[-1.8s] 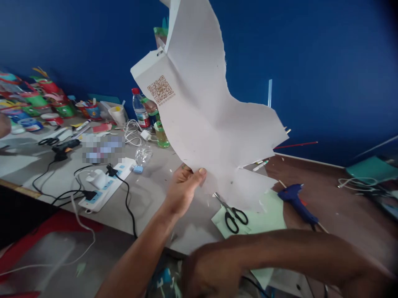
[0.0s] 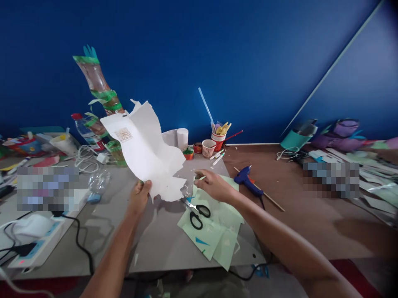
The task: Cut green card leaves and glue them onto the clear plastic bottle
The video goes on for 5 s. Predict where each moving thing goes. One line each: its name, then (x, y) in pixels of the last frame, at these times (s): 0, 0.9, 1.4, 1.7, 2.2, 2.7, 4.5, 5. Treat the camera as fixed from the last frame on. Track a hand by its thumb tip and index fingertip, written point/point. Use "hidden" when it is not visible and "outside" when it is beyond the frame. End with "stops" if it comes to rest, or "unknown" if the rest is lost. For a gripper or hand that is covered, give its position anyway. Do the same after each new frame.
large white card sheet with QR code: (148, 154) (168, 131) (153, 132) (152, 134) (154, 157) (156, 158) hidden (200, 182)
black-handled scissors: (196, 212) (196, 212) (192, 211) (192, 210) (193, 191) (183, 186) (193, 229) (179, 241)
right hand: (194, 182)/(192, 175) (172, 177)/(170, 176) (196, 218)/(197, 211) (199, 217)/(195, 207) (195, 201)/(187, 188) (182, 198)/(176, 185) (204, 248)/(176, 236) (187, 261)/(166, 245)

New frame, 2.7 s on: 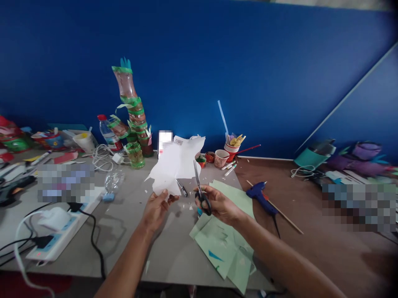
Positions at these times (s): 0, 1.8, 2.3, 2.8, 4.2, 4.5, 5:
large white card sheet with QR code: (175, 163) hidden (217, 190) hidden (212, 177) (214, 179) (215, 181)
black-handled scissors: (201, 194) (210, 242) (194, 253) (191, 220) (195, 212) stops
right hand: (203, 206)/(195, 192) (228, 263)/(194, 246) (207, 275)/(183, 254) (193, 232)/(185, 224) (192, 212)/(186, 209) (191, 211)/(186, 208) (190, 214)/(185, 210)

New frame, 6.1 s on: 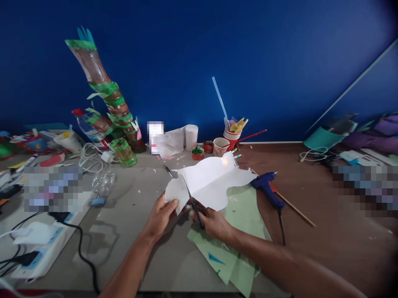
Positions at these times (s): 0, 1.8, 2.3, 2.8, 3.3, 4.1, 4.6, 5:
large white card sheet with QR code: (213, 179) hidden (231, 174) stops
small white card piece: hidden (174, 190) (178, 190) (191, 206) (197, 196) (175, 179) (146, 175) (153, 175)
black-handled scissors: (194, 207) hidden (210, 195) (209, 191) (218, 182) (198, 210) (190, 207) (193, 209)
left hand: (180, 200)/(182, 192) (178, 197)/(178, 192) (180, 197)/(180, 193) (190, 211)/(192, 197) (184, 205)/(189, 201) (174, 193)/(171, 194) (158, 188)/(153, 191) (160, 189)/(154, 189)

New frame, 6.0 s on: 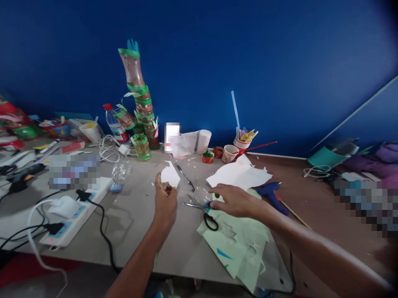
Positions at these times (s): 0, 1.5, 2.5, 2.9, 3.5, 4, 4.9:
small white card piece: hidden (169, 176) (196, 205) (196, 206) (189, 202) (198, 211) (198, 209)
black and clear pen: (185, 175) (190, 177) (204, 189) (200, 194) (198, 193) (209, 188) (221, 190)
right hand: (211, 200)/(207, 191) (196, 188)/(190, 184) (208, 196)/(202, 190) (205, 203)/(197, 198) (202, 216)/(199, 201) (213, 196)/(207, 189) (220, 188)/(221, 189)

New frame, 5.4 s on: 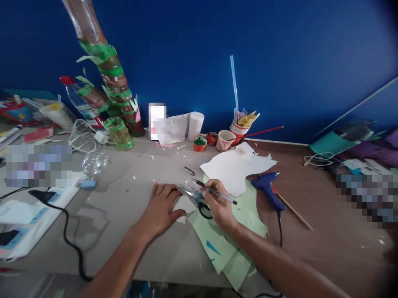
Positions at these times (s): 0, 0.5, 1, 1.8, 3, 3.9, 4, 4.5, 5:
small white card piece: (185, 207) (185, 207) (177, 214) stops
black and clear pen: (215, 192) (212, 194) (209, 200) (206, 200) (204, 202) (203, 201) (208, 200) (204, 202) (202, 203)
left hand: (182, 211)/(183, 194) (182, 210)/(182, 196) (174, 201)/(173, 199) (177, 211)/(176, 201) stops
right hand: (206, 189)/(206, 188) (206, 191)/(198, 187) (197, 199)/(195, 198) (194, 201)/(192, 202) (193, 202)/(192, 203) (193, 201)/(191, 201) (195, 200)/(193, 200) (192, 201)/(189, 202) (190, 201)/(189, 202)

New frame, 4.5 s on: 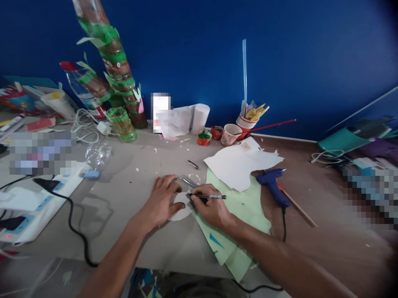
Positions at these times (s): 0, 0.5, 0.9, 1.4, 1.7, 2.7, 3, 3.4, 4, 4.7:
small white card piece: (181, 206) (181, 206) (181, 206) (181, 206) (181, 206) (180, 206) (177, 208) (172, 196) (173, 194) (172, 193)
black and clear pen: (208, 196) (206, 196) (206, 196) (206, 197) (206, 196) (211, 188) (214, 179) (205, 169) stops
left hand: (180, 203)/(179, 194) (180, 204)/(179, 194) (180, 204)/(179, 194) (180, 203)/(179, 194) (180, 203)/(179, 194) (179, 201)/(178, 195) (176, 193)/(177, 190) (173, 182)/(166, 180) (171, 180)/(167, 179) (169, 179)/(166, 174)
right hand: (195, 195)/(193, 195) (194, 195)/(192, 195) (195, 195)/(194, 196) (194, 195)/(193, 197) (194, 195)/(192, 195) (206, 184)/(201, 173) (210, 182)/(207, 166) (216, 178)/(210, 164) (202, 195)/(204, 192) (204, 196)/(198, 186)

